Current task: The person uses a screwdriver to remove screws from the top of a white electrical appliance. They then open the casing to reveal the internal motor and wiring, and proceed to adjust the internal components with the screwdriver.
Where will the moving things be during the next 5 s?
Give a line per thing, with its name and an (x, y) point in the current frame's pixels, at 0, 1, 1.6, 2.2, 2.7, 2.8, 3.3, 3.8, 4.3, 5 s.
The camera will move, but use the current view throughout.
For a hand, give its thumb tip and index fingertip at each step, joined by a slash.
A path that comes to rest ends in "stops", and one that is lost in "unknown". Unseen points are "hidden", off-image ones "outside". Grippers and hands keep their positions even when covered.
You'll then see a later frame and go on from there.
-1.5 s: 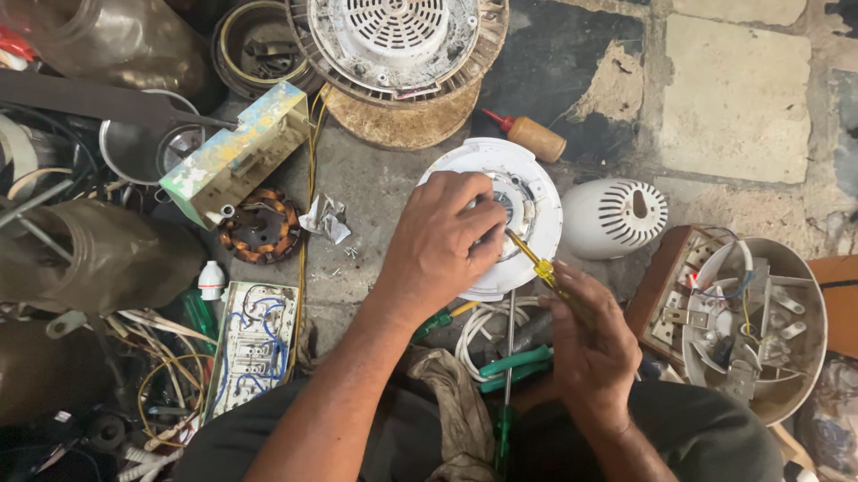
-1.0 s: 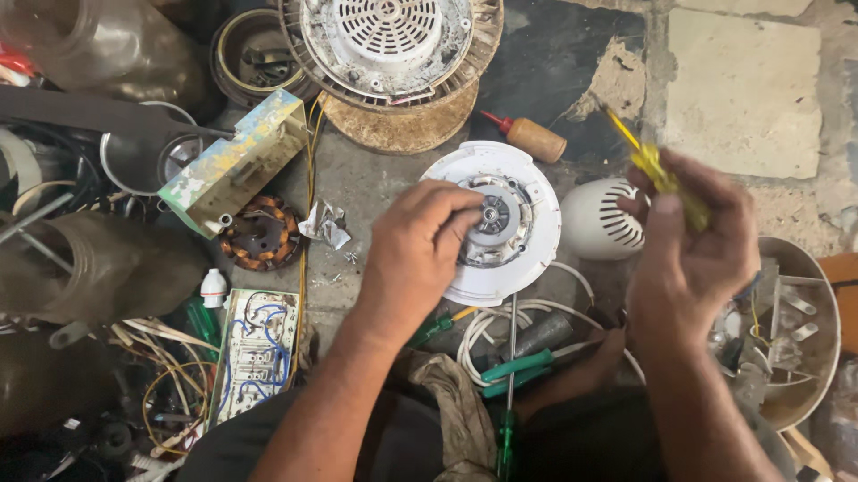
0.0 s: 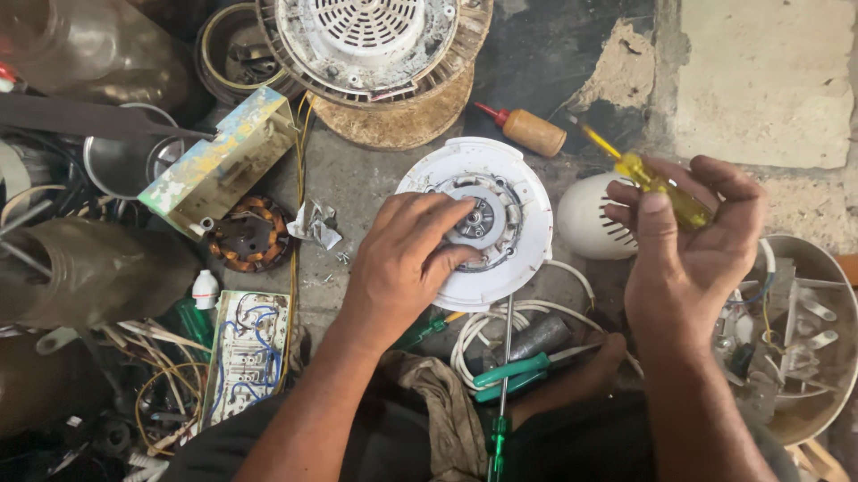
small yellow screwdriver: (638, 173) (512, 232) (481, 249) (481, 234) (473, 231) (470, 232) (476, 229) (477, 237) (476, 231) (471, 257)
white round appliance motor base: (476, 222) (450, 229) (455, 229) (452, 232) (453, 233) (454, 232) (456, 233) (458, 233) (458, 230) (448, 236)
left hand: (474, 257)/(470, 197) (477, 263)/(460, 198) (486, 266)/(461, 192) (480, 268)/(456, 198) (481, 271)/(455, 194) (479, 270)/(454, 192) (481, 269)/(451, 186) (481, 267)/(447, 185) (481, 266)/(448, 184) (472, 269)/(440, 192)
right hand: (657, 194)/(698, 174) (516, 234)/(562, 196) (473, 248)/(479, 218) (496, 234)/(508, 179) (481, 223)/(472, 185) (474, 229)/(469, 193) (491, 236)/(488, 180) (472, 236)/(463, 189) (488, 231)/(469, 181) (468, 277)/(462, 242)

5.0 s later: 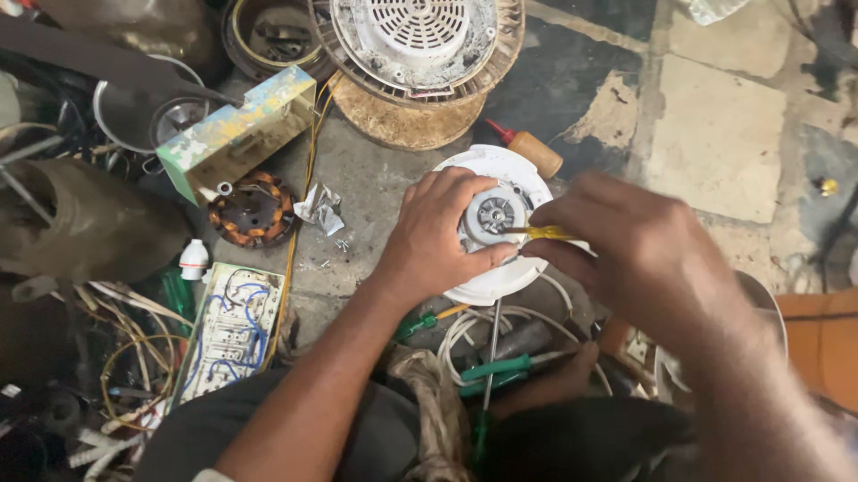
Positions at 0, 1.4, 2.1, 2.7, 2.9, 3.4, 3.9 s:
small yellow screwdriver: (543, 232) hidden (569, 207) hidden hidden hidden (510, 208)
right hand: (535, 250)/(538, 217) (544, 238)/(523, 235) (568, 227)/(557, 209) (552, 211)/(546, 208) (548, 210)/(552, 202) (555, 214)/(559, 215) (536, 212)/(537, 202)

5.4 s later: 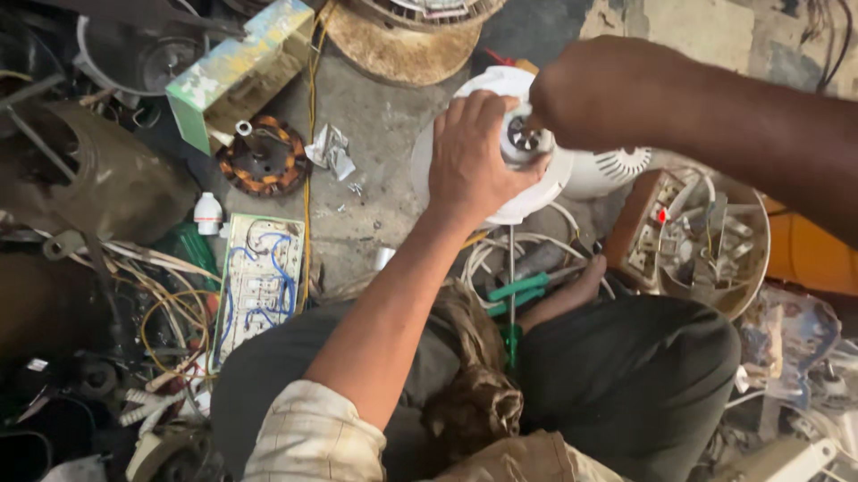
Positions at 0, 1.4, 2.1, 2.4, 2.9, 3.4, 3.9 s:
green-handled screwdriver with yellow shaft: hidden (585, 233) (642, 79) (622, 94) (615, 114) (609, 125) (606, 122)
left hand: (544, 159)/(518, 100) (534, 175)/(516, 91) (529, 163)/(518, 91) (533, 166)/(522, 97) (542, 166)/(529, 101) stops
right hand: (562, 131)/(566, 128) (584, 253)/(601, 226) (623, 116)/(720, 49) (640, 119)/(662, 70) (656, 128)/(665, 110) (633, 145)/(634, 118) (607, 140)/(602, 128)

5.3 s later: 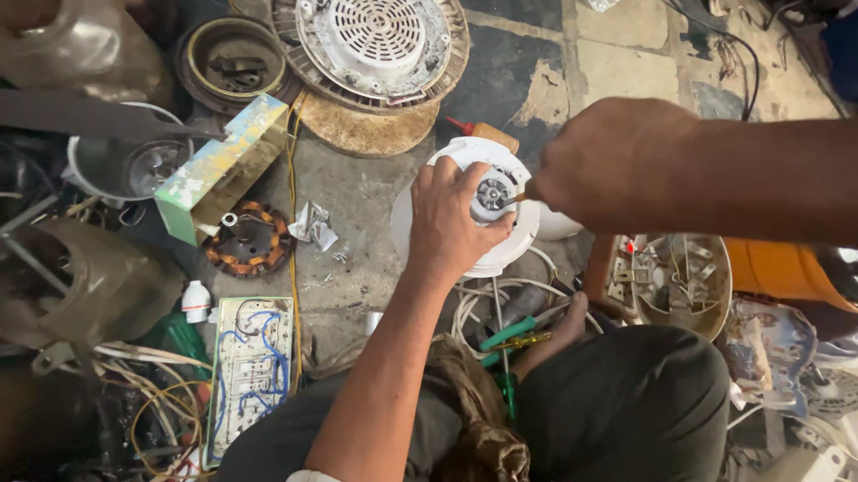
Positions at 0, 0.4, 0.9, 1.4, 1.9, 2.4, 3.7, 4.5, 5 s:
green-handled screwdriver with yellow shaft: (528, 195) (567, 186) (582, 167) (575, 171) (540, 178) (546, 180) (612, 164) (582, 169) (570, 166)
right hand: (577, 210)/(572, 201) (569, 196)/(557, 181) (606, 185)/(593, 156) (602, 188)/(585, 164) (608, 173)/(599, 149) (605, 180)/(596, 156) (638, 181)/(638, 153) (614, 183)/(598, 161) (599, 180)/(627, 169)

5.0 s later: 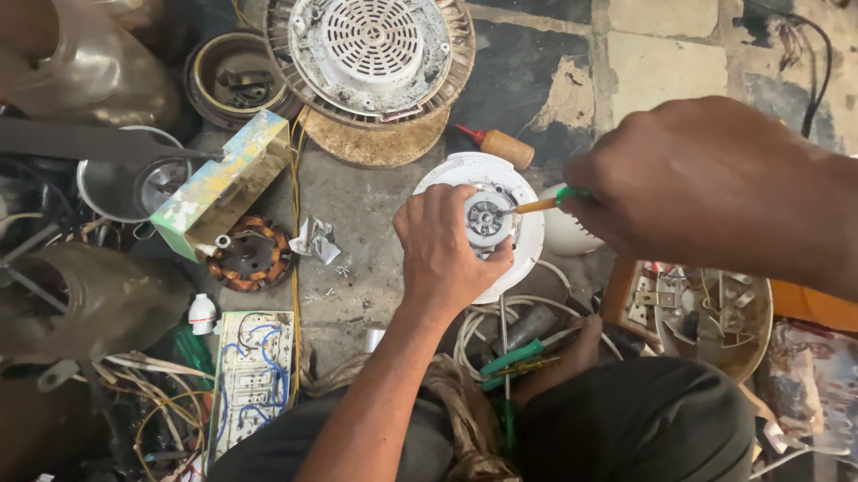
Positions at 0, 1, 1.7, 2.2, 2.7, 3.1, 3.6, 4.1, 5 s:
green-handled screwdriver with yellow shaft: (563, 198) (521, 213) (605, 198) (603, 229) (606, 238) (597, 236) (538, 218) (551, 212) (569, 217)
right hand: (593, 216)/(627, 204) (589, 202)/(586, 184) (620, 231)/(615, 195) (627, 258)/(608, 218) (628, 266)/(607, 221) (627, 270)/(605, 229) (615, 226)/(570, 203) (624, 216)/(607, 192) (594, 240)/(561, 215)

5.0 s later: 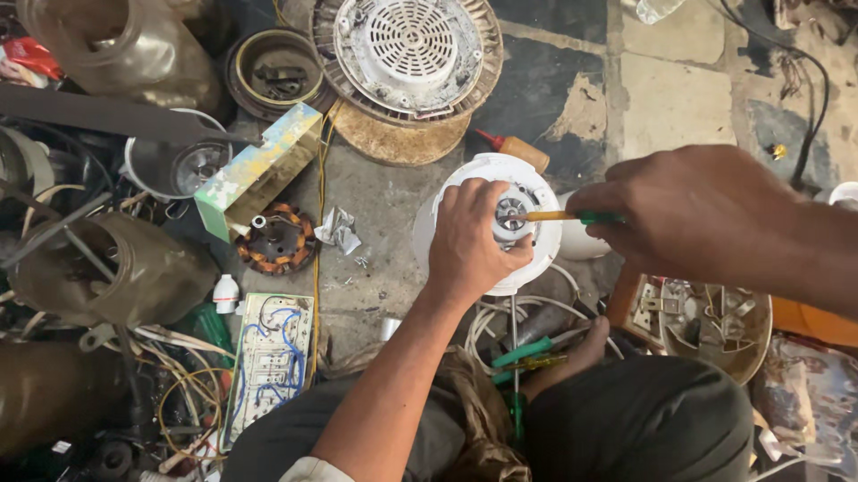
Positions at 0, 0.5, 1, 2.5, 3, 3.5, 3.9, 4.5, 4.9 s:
small yellow screwdriver: (536, 363) (536, 363) (536, 363) (531, 371) (555, 390) (582, 412) (597, 408) (577, 218) (550, 209)
green-handled screwdriver with yellow shaft: (585, 216) (530, 209) (544, 202) (520, 435) stops
white round appliance motor base: (505, 222) (497, 224) (491, 218) (528, 253) (590, 269) (590, 269) (590, 269) (538, 240) (515, 229)
left hand: (526, 240)/(507, 185) (525, 240)/(502, 183) (530, 233)/(506, 181) (508, 216)/(456, 241) (544, 434)/(527, 424) (595, 456)/(582, 442) (561, 408)/(546, 403) (540, 255)/(508, 186) (538, 242)/(510, 187)
right hand: (606, 237)/(576, 214) (606, 201)/(593, 181) (594, 208)/(601, 191) (559, 388)/(554, 379) (538, 353)/(535, 334) (599, 450)/(587, 419) (618, 445)/(615, 420) (592, 236)/(583, 216) (566, 225)/(550, 205)

